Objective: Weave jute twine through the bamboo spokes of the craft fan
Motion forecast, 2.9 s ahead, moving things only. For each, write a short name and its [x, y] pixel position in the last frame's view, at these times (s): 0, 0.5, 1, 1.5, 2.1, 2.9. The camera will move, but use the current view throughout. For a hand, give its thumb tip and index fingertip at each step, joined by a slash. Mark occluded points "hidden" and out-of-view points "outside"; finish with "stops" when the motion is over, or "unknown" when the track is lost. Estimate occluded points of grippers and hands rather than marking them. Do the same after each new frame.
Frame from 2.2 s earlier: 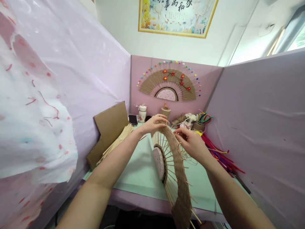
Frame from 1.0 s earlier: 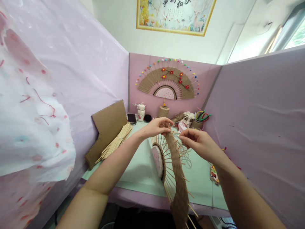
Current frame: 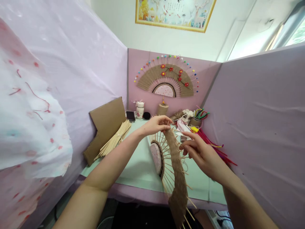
woven bamboo-spoke craft fan: [171, 165] [169, 164] [169, 162] [171, 164] [171, 164] [172, 152]
loose jute twine: [182, 151] [172, 147] [181, 123] [179, 139] [181, 148] [187, 145]
left hand: [172, 128]/[173, 124] [166, 128]/[168, 123] [165, 128]/[167, 123] [169, 128]/[171, 123] [170, 128]/[172, 123] [158, 146]/[153, 137]
right hand: [186, 146]/[181, 135] [174, 161]/[173, 144] [181, 121]/[182, 117] [181, 136]/[177, 133] [181, 144]/[176, 143] [185, 142]/[183, 142]

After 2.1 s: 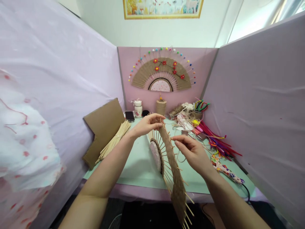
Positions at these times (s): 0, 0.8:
woven bamboo-spoke craft fan: [168, 162] [172, 148]
loose jute twine: [176, 145] [186, 140]
left hand: [164, 125]/[166, 120] [158, 144]/[152, 135]
right hand: [175, 141]/[171, 140] [184, 137]/[182, 137]

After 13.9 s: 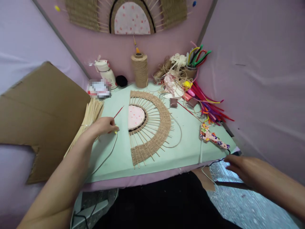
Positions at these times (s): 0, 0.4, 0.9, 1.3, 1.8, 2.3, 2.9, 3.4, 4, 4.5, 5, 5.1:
woven bamboo-spoke craft fan: [149, 126] [149, 126] [149, 126] [149, 126] [149, 126] [149, 126] [149, 126] [149, 123] [138, 123] [135, 125] [137, 122] [137, 121]
loose jute twine: [180, 132] [180, 132] [180, 132] [180, 132] [180, 132] [180, 132] [180, 132] [180, 132] [172, 123] [170, 119] [170, 117] [171, 116]
white charging cable: [108, 156] [110, 143] [97, 144] [104, 142] [111, 139] [106, 133] [96, 141] [87, 148] stops
left hand: [118, 128]/[113, 128] [118, 120]/[114, 113] [130, 117]/[124, 113] [131, 116]/[124, 111] [110, 117]/[106, 116] [108, 123]/[109, 123] [100, 121]/[100, 118] [139, 116]/[128, 110] [123, 109]/[126, 111] [122, 112]/[124, 112] [119, 110]/[121, 110] [118, 110]/[119, 108]
right hand: [211, 161]/[213, 164] [174, 147]/[172, 146] [180, 148]/[180, 151] [175, 150]/[174, 143] [172, 145]/[169, 141] [172, 148]/[169, 144] [178, 143]/[175, 141] [168, 149]/[169, 144] [172, 139]/[177, 126] [165, 102]/[163, 102] [166, 101]/[159, 100] [166, 101]/[160, 99]

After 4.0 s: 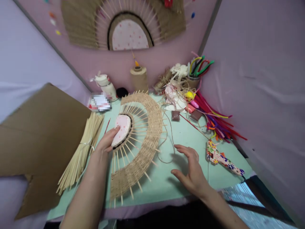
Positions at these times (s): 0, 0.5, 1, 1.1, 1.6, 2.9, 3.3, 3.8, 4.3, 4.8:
woven bamboo-spoke craft fan: [137, 140] [134, 144] [135, 140] [135, 140] [132, 133] [136, 134] [135, 131] [131, 127] [131, 128] [135, 132]
loose jute twine: [173, 145] [170, 142] [170, 141] [171, 140] [171, 139] [170, 141] [173, 141] [167, 143] stops
left hand: [122, 126]/[124, 127] [120, 131]/[122, 130] [116, 130]/[119, 127] [115, 129]/[117, 126] [107, 128]/[110, 123] [111, 127]/[113, 122] [109, 127]/[111, 122] [105, 127]/[106, 123] [104, 127]/[106, 122] [109, 128]/[111, 123]
right hand: [173, 166]/[179, 151] [164, 125]/[161, 122] [163, 126]/[157, 123] [164, 125]/[157, 122] [164, 124]/[157, 121] [162, 125]/[161, 121] [163, 123]/[165, 117] [161, 130]/[154, 124] [170, 129]/[164, 121] [166, 132]/[157, 128]

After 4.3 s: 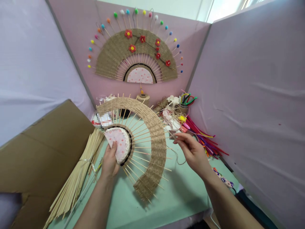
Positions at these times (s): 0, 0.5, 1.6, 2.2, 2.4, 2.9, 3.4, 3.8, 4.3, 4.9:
woven bamboo-spoke craft fan: [138, 143] [141, 147] [142, 144] [148, 153] [147, 155] [146, 147] [151, 145] [147, 146] [143, 147] [150, 144]
loose jute twine: [175, 151] [175, 153] [177, 153] [187, 171] [187, 171] [189, 174] [194, 178] [193, 186] [191, 182] [195, 184]
left hand: [115, 141]/[116, 136] [119, 142]/[121, 137] [120, 143]/[121, 137] [128, 155]/[130, 149] [127, 157]/[127, 152] [124, 157]/[124, 151] [129, 153]/[131, 147] [126, 155]/[127, 149] [123, 157]/[123, 152] [129, 153]/[131, 147]
right hand: [179, 140]/[173, 135] [176, 143]/[168, 141] [179, 153]/[173, 147] [189, 173]/[183, 166] [192, 178]/[184, 173] [194, 185]/[186, 175] [200, 187]/[193, 181] [199, 194]/[191, 189] [196, 189]/[188, 182] [200, 195]/[200, 188]

